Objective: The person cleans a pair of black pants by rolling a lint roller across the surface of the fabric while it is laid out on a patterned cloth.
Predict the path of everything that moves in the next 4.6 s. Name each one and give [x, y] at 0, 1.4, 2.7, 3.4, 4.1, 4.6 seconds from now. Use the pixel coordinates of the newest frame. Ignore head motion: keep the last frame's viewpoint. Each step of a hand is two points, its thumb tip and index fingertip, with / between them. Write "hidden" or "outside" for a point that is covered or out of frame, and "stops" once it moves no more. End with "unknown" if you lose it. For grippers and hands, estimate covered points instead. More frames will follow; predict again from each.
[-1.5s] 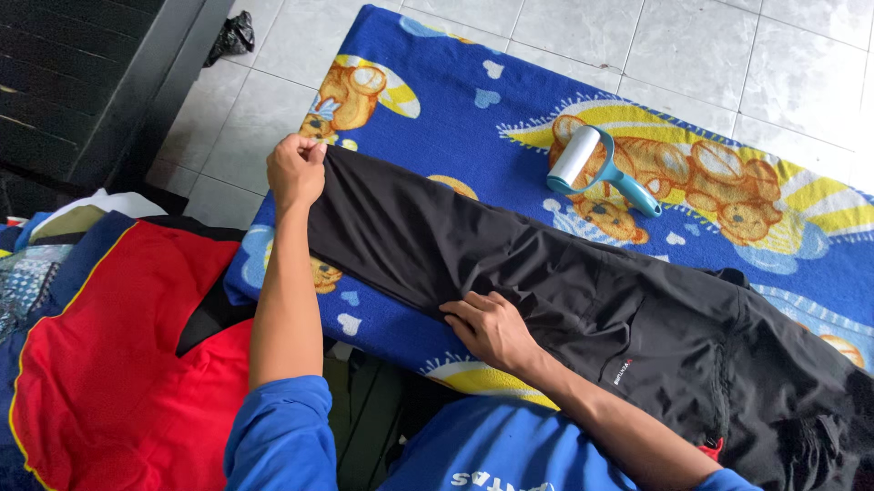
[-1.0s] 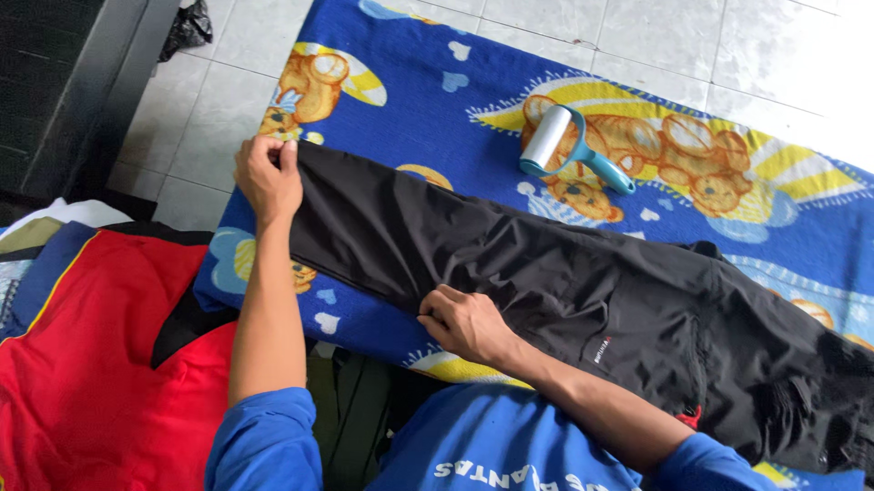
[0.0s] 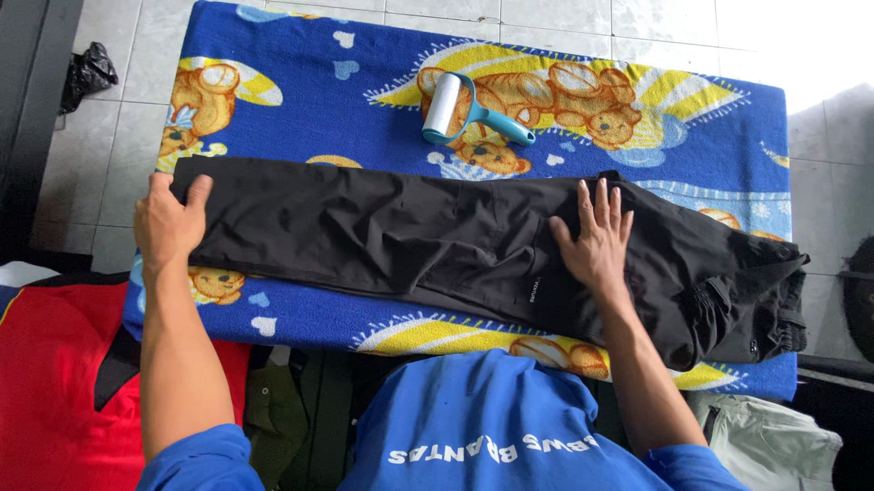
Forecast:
black pants: [498, 248] [512, 253] [540, 248] [532, 255] stops
left hand: [208, 178]/[169, 176] [390, 239]/[373, 215] [476, 291]/[461, 228] [502, 320]/[507, 288] [497, 319]/[500, 308] [489, 296]/[488, 290]
right hand: [552, 221]/[583, 181] [599, 280]/[599, 272] [801, 321]/[819, 324] [772, 306]/[807, 295] [606, 336]/[614, 315] [589, 309]/[594, 299]

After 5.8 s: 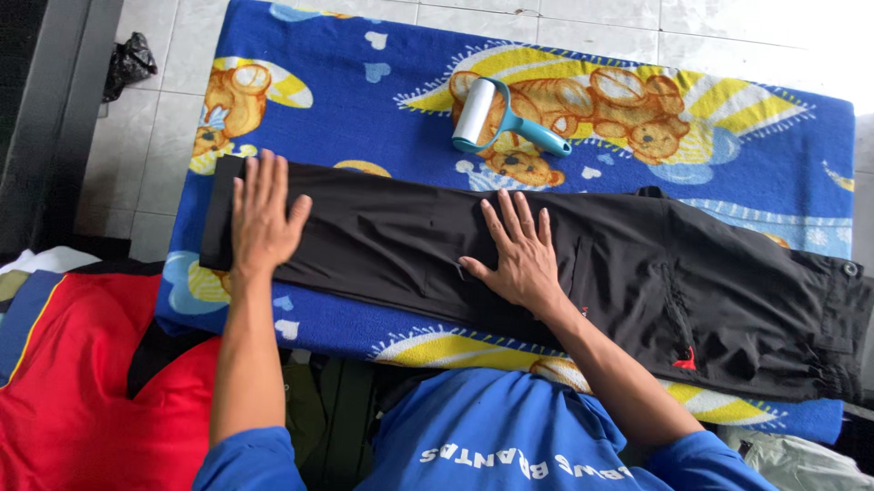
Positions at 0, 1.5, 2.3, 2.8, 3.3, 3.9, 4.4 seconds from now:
left hand: [308, 197]/[278, 155] [363, 217]/[335, 181] [560, 341]/[581, 277] [561, 340]/[573, 331] [505, 269]/[492, 213] [386, 231]/[381, 192] [292, 210]/[272, 169]
right hand: [462, 263]/[485, 201] [461, 253]/[462, 222] [718, 281]/[765, 254] [753, 300]/[798, 271] [625, 278]/[658, 239] [475, 271]/[482, 227] [307, 246]/[321, 190]

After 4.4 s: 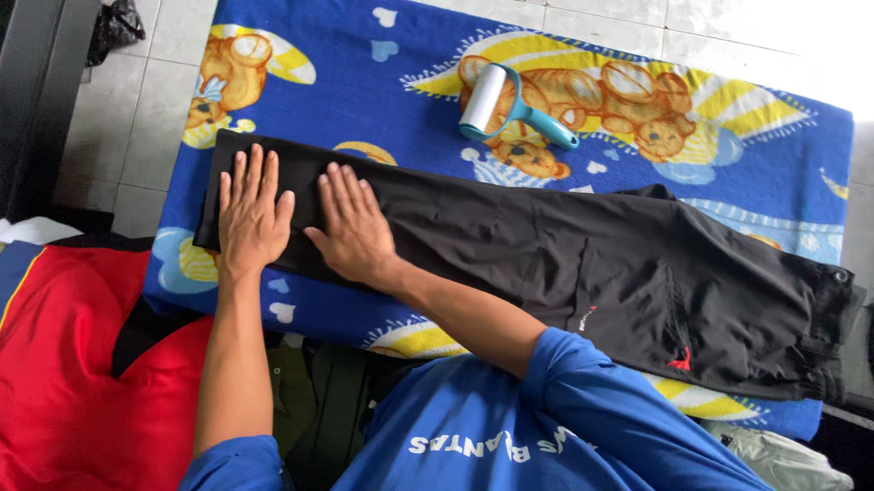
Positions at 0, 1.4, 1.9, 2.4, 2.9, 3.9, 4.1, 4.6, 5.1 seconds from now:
teal-handled lint roller: [508, 106] [508, 106] [508, 106] [508, 106] [508, 106] [346, 190] [251, 166] [439, 198] [300, 160]
left hand: [291, 195]/[271, 152] [304, 200]/[290, 155] [317, 207]/[293, 155] [311, 215]/[284, 170] [303, 244]/[250, 181] [275, 259]/[209, 217] stops
right hand: [306, 233]/[322, 176] [307, 233]/[320, 183] [405, 248]/[442, 195] [320, 243]/[349, 179] [379, 281]/[418, 191] [369, 209]/[364, 176] [273, 183]/[272, 155] [463, 218]/[463, 188] [323, 180]/[316, 143]

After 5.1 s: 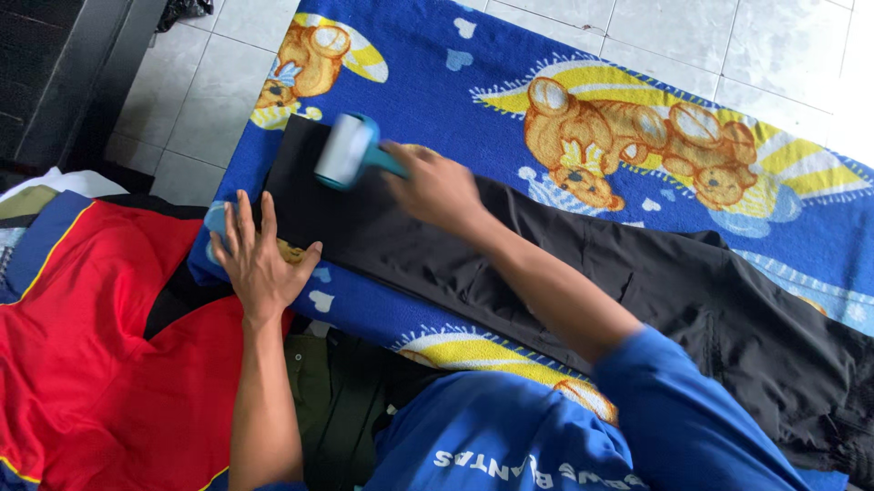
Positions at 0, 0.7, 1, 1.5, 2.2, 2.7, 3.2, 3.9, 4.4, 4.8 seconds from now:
teal-handled lint roller: [365, 154] [530, 218] [427, 188] [376, 168] [383, 181] [416, 191] [461, 205] [429, 194] [451, 202] [319, 154]
right hand: [386, 177]/[385, 140] [557, 245]/[550, 209] [449, 216]/[452, 181] [402, 195]/[402, 163] [405, 202]/[405, 168] [437, 217]/[437, 180] [484, 234]/[485, 199] [449, 218]/[450, 185] [476, 229]/[474, 196] [340, 179]/[341, 147]

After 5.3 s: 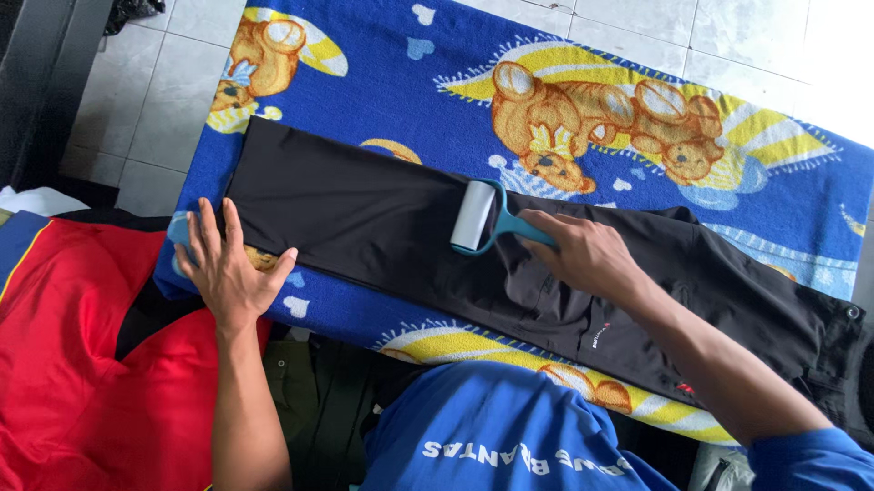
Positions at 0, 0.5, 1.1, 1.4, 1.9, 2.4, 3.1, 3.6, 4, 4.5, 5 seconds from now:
teal-handled lint roller: [497, 220] [284, 150] [487, 215] [429, 200] [318, 164] [502, 219] [326, 167] [487, 221] [276, 156] [460, 211] [370, 187]
right hand: [522, 244]/[516, 215] [310, 175]/[309, 145] [514, 240]/[512, 207] [455, 225]/[453, 192] [345, 189]/[342, 156] [527, 246]/[523, 215] [354, 192]/[351, 161] [514, 248]/[509, 217] [297, 177]/[295, 146] [487, 238]/[484, 204] [396, 212]/[392, 177]

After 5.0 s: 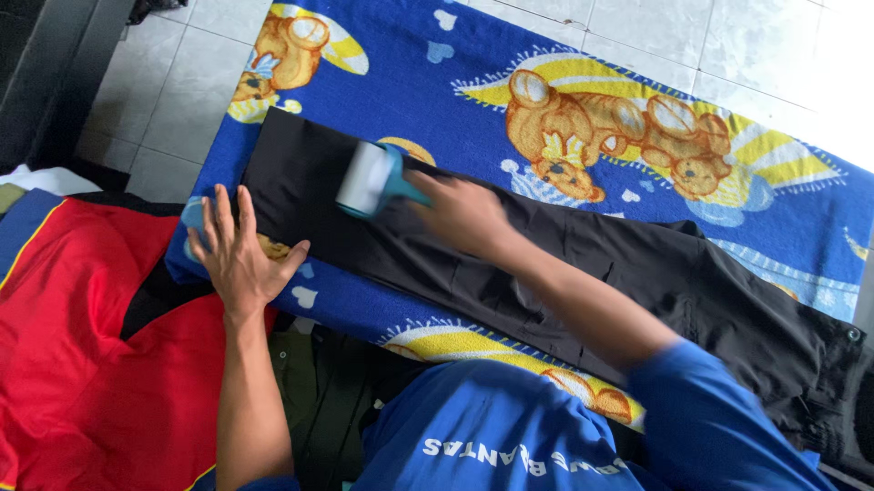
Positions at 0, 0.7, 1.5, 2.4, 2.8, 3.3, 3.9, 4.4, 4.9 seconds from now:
teal-handled lint roller: [386, 181] [475, 211] [282, 200] [350, 224] [320, 215] [479, 276] [294, 202] [488, 278] [299, 206]
left hand: [309, 244]/[241, 188] [309, 242]/[241, 187] [240, 206]/[188, 164] [262, 168]/[219, 145] [257, 166]/[240, 156] [259, 166]/[243, 153] [259, 164]/[212, 148] [261, 164]/[242, 151] [262, 164]/[206, 145]
right hand: [410, 208]/[408, 174] [503, 240]/[500, 208] [310, 222]/[292, 183] [376, 251]/[366, 217] [347, 246]/[335, 204] [507, 307]/[496, 265] [320, 225]/[307, 189] [517, 312]/[501, 267] [325, 230]/[310, 192]

